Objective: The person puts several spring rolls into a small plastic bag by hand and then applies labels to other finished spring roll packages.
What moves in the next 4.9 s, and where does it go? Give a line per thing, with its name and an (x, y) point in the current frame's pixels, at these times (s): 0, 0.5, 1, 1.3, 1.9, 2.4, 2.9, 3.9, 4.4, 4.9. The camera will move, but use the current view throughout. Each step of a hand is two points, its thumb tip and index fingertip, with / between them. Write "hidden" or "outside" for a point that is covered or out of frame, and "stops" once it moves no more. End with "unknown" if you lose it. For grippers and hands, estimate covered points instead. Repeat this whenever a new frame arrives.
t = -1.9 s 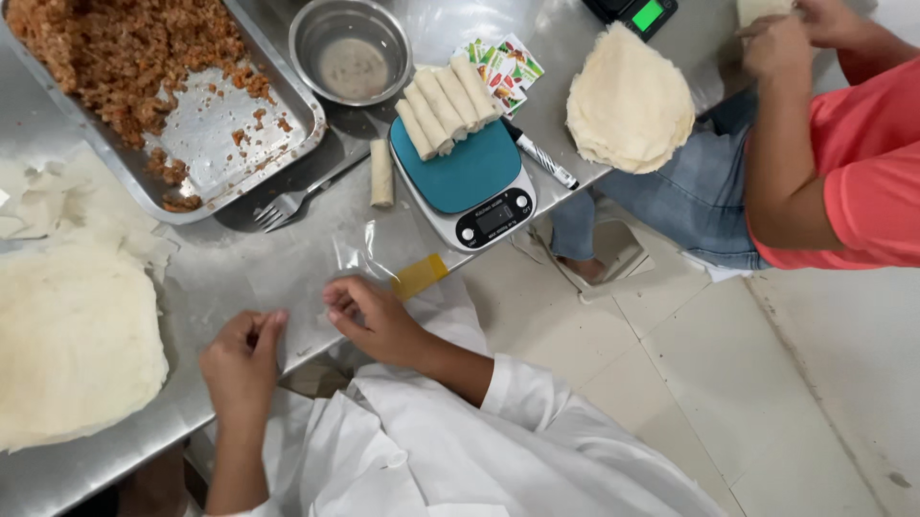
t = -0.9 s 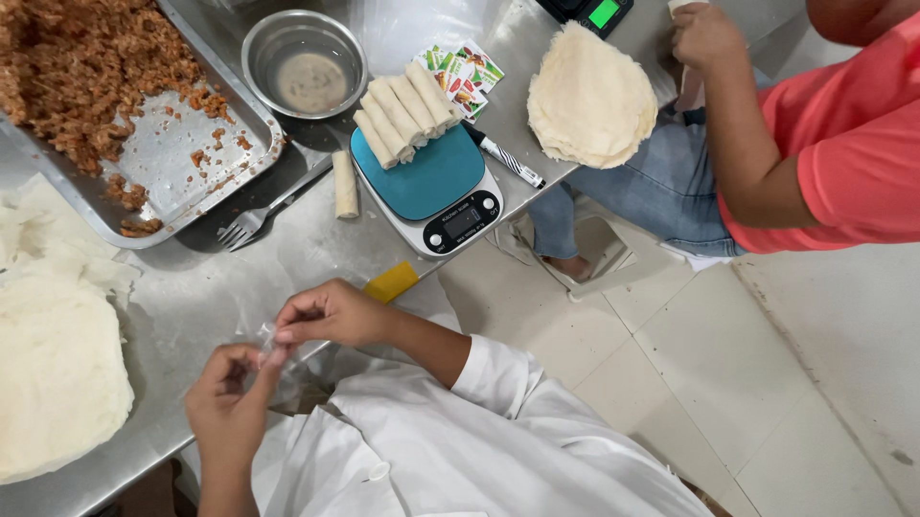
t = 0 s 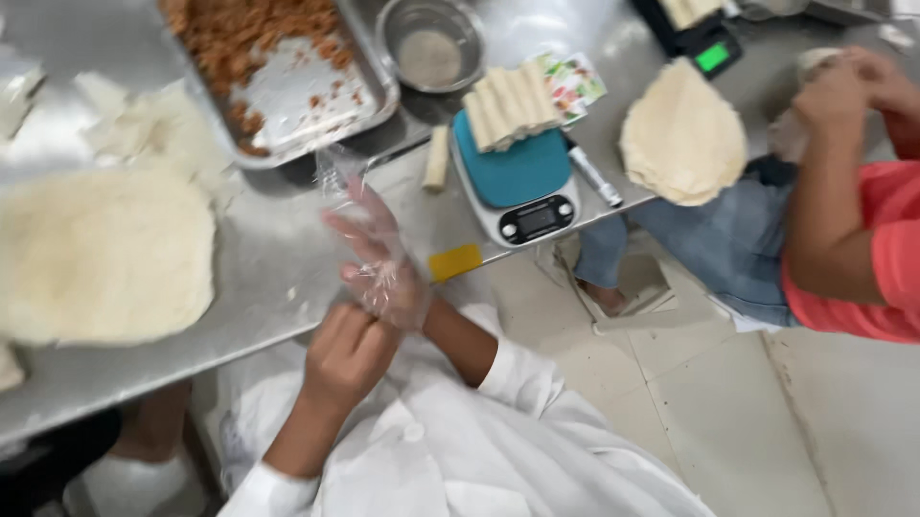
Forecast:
small clear plastic bag: (367, 241) (369, 245) (282, 231) stops
bunch of four spring rolls: (510, 102) (510, 102) (510, 102) (528, 98) (402, 228) (413, 237) (410, 233) (416, 237) (419, 251) (408, 244)
left hand: (387, 304)/(383, 319) (407, 332)/(402, 330) (240, 168)/(236, 150) (528, 56)/(510, 60) (380, 219)/(387, 205) (400, 234)/(401, 221) (399, 221)/(402, 212) (413, 264)/(414, 236) (405, 271)/(416, 226) (414, 278)/(403, 214)
right hand: (380, 225)/(369, 188) (329, 243)/(359, 167) (522, 178)/(503, 156) (547, 84)/(536, 66) (411, 253)/(409, 237) (420, 245)/(415, 235) (416, 245)/(410, 234) (432, 231)/(424, 223) (481, 151)/(481, 133) (406, 276)/(400, 223)

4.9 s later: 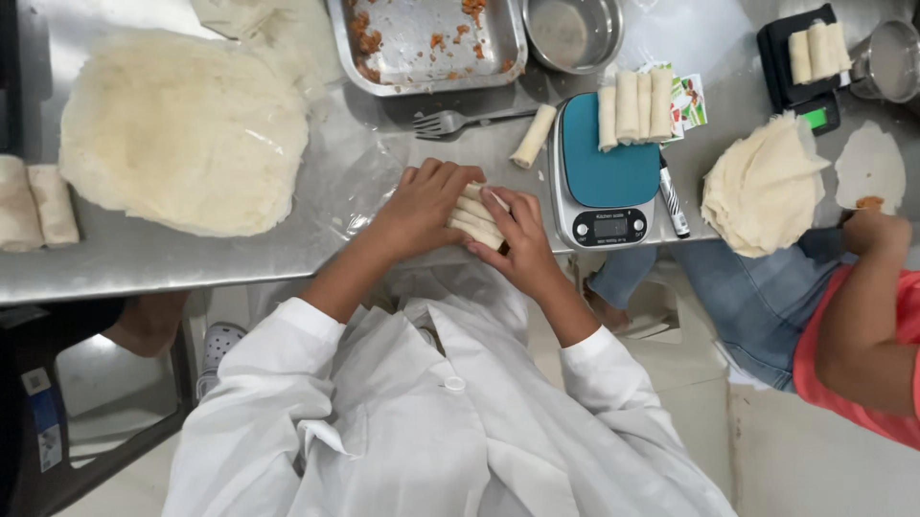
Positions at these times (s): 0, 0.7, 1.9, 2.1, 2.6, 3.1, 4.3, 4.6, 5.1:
small clear plastic bag: (349, 175) (362, 210) (418, 198) (408, 188) (435, 164) (435, 164) (420, 187) (431, 177) (433, 171)
bunch of four spring rolls: (479, 215) (394, 237) (392, 160) (427, 142) stops
pair of spring rolls: hidden hidden hidden hidden (657, 106) (512, 209) (416, 202) (414, 194) (403, 145)
left hand: (473, 251)/(482, 185) (422, 254)/(430, 250) (369, 204)/(374, 180) (356, 179)/(358, 161) (628, 92)/(657, 76) (488, 198)/(499, 190) (358, 159)/(376, 126) (449, 266)/(429, 258) (451, 264)/(440, 261)
right hand: (469, 246)/(481, 193) (423, 262)/(437, 230) (395, 205)/(405, 165) (564, 209)/(552, 210) (661, 105)/(678, 101) (504, 224)/(511, 210) (405, 215)/(422, 207) (430, 231)/(432, 197) (439, 209)/(423, 186)

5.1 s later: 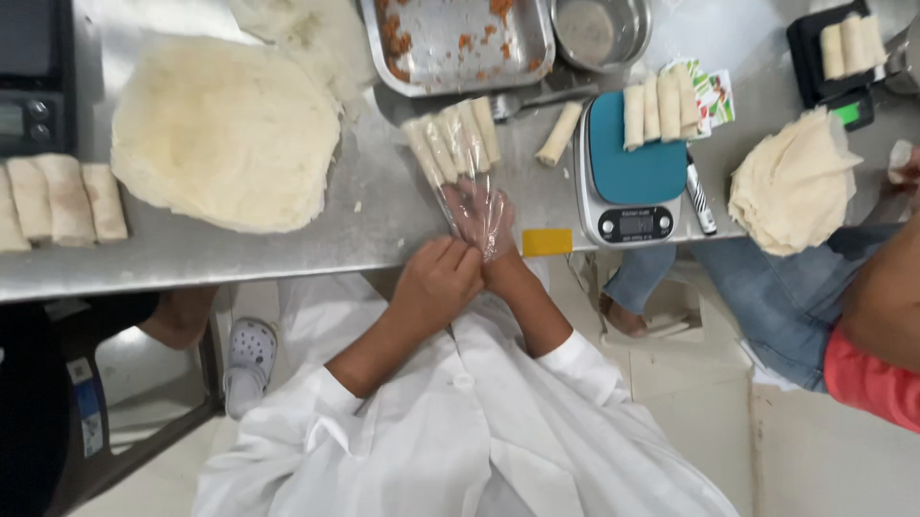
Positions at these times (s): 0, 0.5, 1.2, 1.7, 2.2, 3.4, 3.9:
small clear plastic bag: (463, 175) (468, 201) (440, 167) stops
pair of spring rolls: (430, 151) (411, 160) (382, 174) stops
bunch of four spring rolls: (645, 112) (645, 112) (675, 120) (638, 166) (633, 163) (630, 165) (570, 186)
left hand: (476, 266)/(466, 264) (467, 193)/(455, 151) (613, 127)/(639, 126) (629, 142)/(635, 144) (615, 142)/(623, 146) (632, 198)/(649, 125) (581, 166)/(564, 126)
right hand: (463, 212)/(448, 190) (456, 245)/(458, 204) (680, 154)/(708, 131) (638, 181)/(643, 172) (637, 181)/(638, 161) (615, 199)/(654, 151) (580, 213)/(630, 170)

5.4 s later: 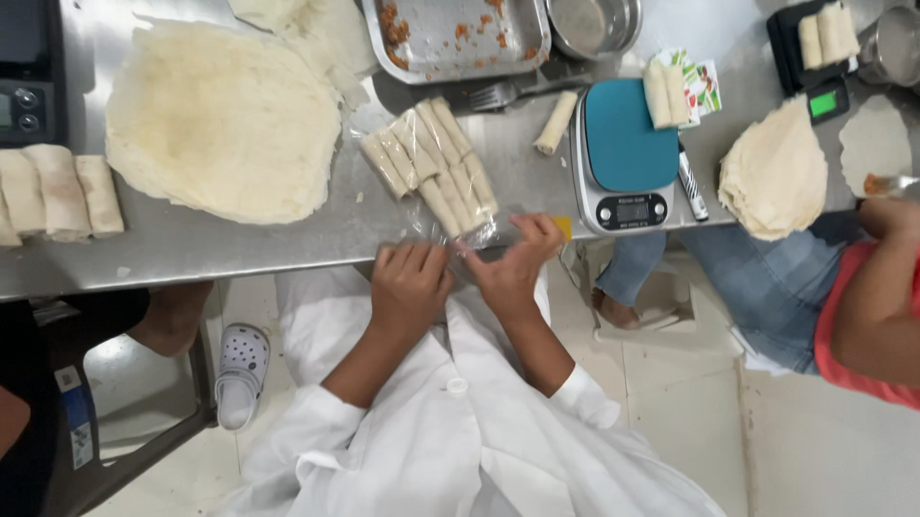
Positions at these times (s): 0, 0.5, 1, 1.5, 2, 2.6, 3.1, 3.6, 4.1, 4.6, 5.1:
pair of spring rolls: (666, 93) (666, 93) (666, 93) (649, 85) (637, 106) (658, 100) (645, 95) (647, 99) (644, 108) (646, 105) (461, 242)
left hand: (446, 255)/(446, 255) (433, 264)/(436, 258) (421, 266)/(436, 221) (417, 249)/(431, 218) (422, 248)/(432, 216) (422, 247)/(432, 217) (421, 247)/(432, 216) (420, 246)/(432, 216) (421, 246)/(433, 216) (425, 247)/(431, 223) (434, 261)/(438, 260)
right hand: (461, 234)/(495, 213) (437, 206)/(459, 196) (535, 193)/(534, 182) (657, 75)/(671, 55) (625, 128)/(641, 110) (673, 101)/(677, 80) (652, 103)/(659, 87) (635, 117)/(650, 108) (629, 135)/(642, 116) (638, 126)/(650, 113) (462, 262)/(471, 247)

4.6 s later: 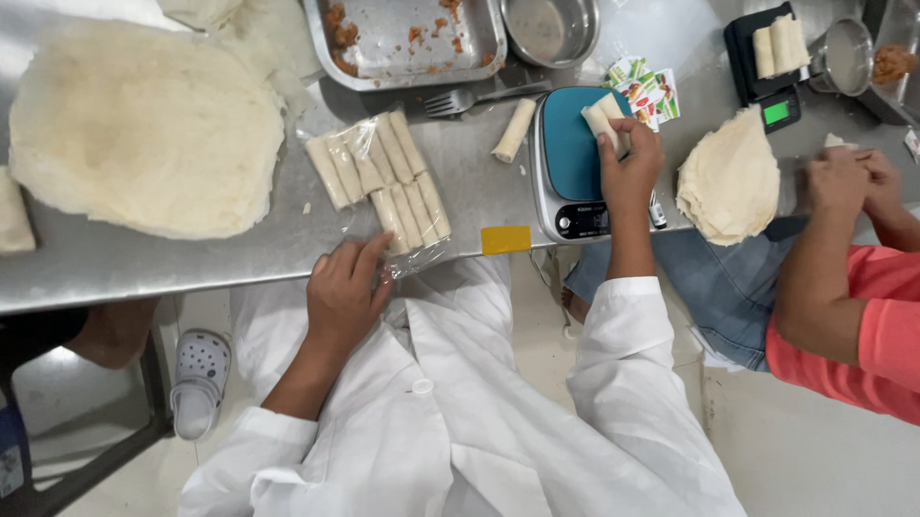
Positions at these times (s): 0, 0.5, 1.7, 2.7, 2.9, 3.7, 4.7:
small clear plastic bag: (377, 190) (378, 186) (383, 192) (377, 187) (380, 189) outside hidden
pair of spring rolls: (605, 121) (418, 259) (356, 229) (356, 229) (356, 229) hidden hidden
left hand: (383, 262)/(389, 238) (389, 279)/(393, 278) (398, 294)/(399, 287) (381, 278)/(394, 263) (377, 295)/(372, 267) (321, 217)/(321, 212) (341, 216)/(338, 215)
right hand: (599, 139)/(610, 127) (423, 276)/(432, 261) (398, 259)/(425, 232) (403, 246)/(424, 212) (423, 286)/(439, 262) outside (635, 114)/(643, 73)

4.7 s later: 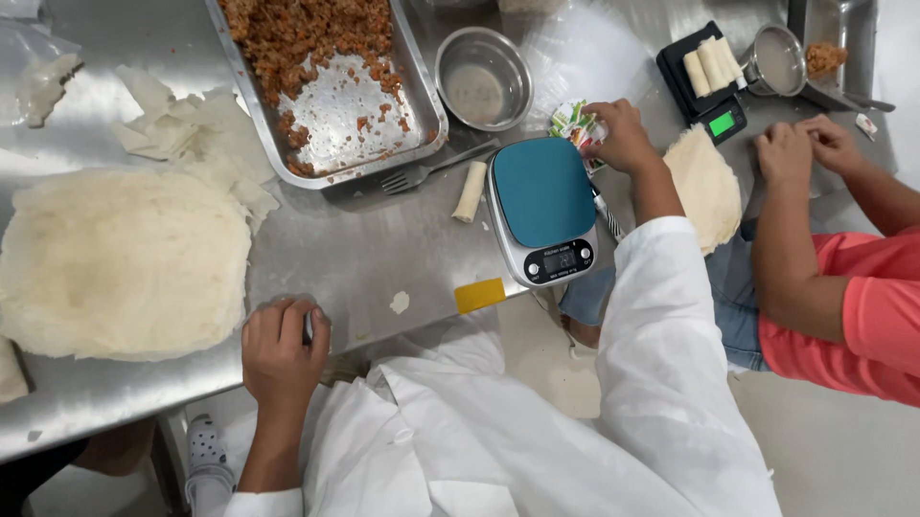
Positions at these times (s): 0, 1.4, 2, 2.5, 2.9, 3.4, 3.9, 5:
bunch of colorful printed labels: (579, 128) (630, 120) (647, 106) (550, 114) (478, 75) (455, 295) (446, 298) (418, 144)
single colorful printed label: hidden hidden hidden hidden (546, 10) outside outside outside
left hand: (315, 308)/(312, 308) (318, 304)/(314, 303) (446, 252)/(442, 243) (551, 89)/(540, 100) (483, 38)/(472, 36) (467, 291)/(482, 233) (463, 293)/(483, 268) (405, 108)/(427, 88)
right hand: (584, 151)/(584, 113) (627, 130)/(636, 115) (648, 113)/(654, 102) (565, 106)/(579, 87) (551, 22)/(554, 22) (531, 27)/(537, 27) outside (432, 147)/(432, 140)

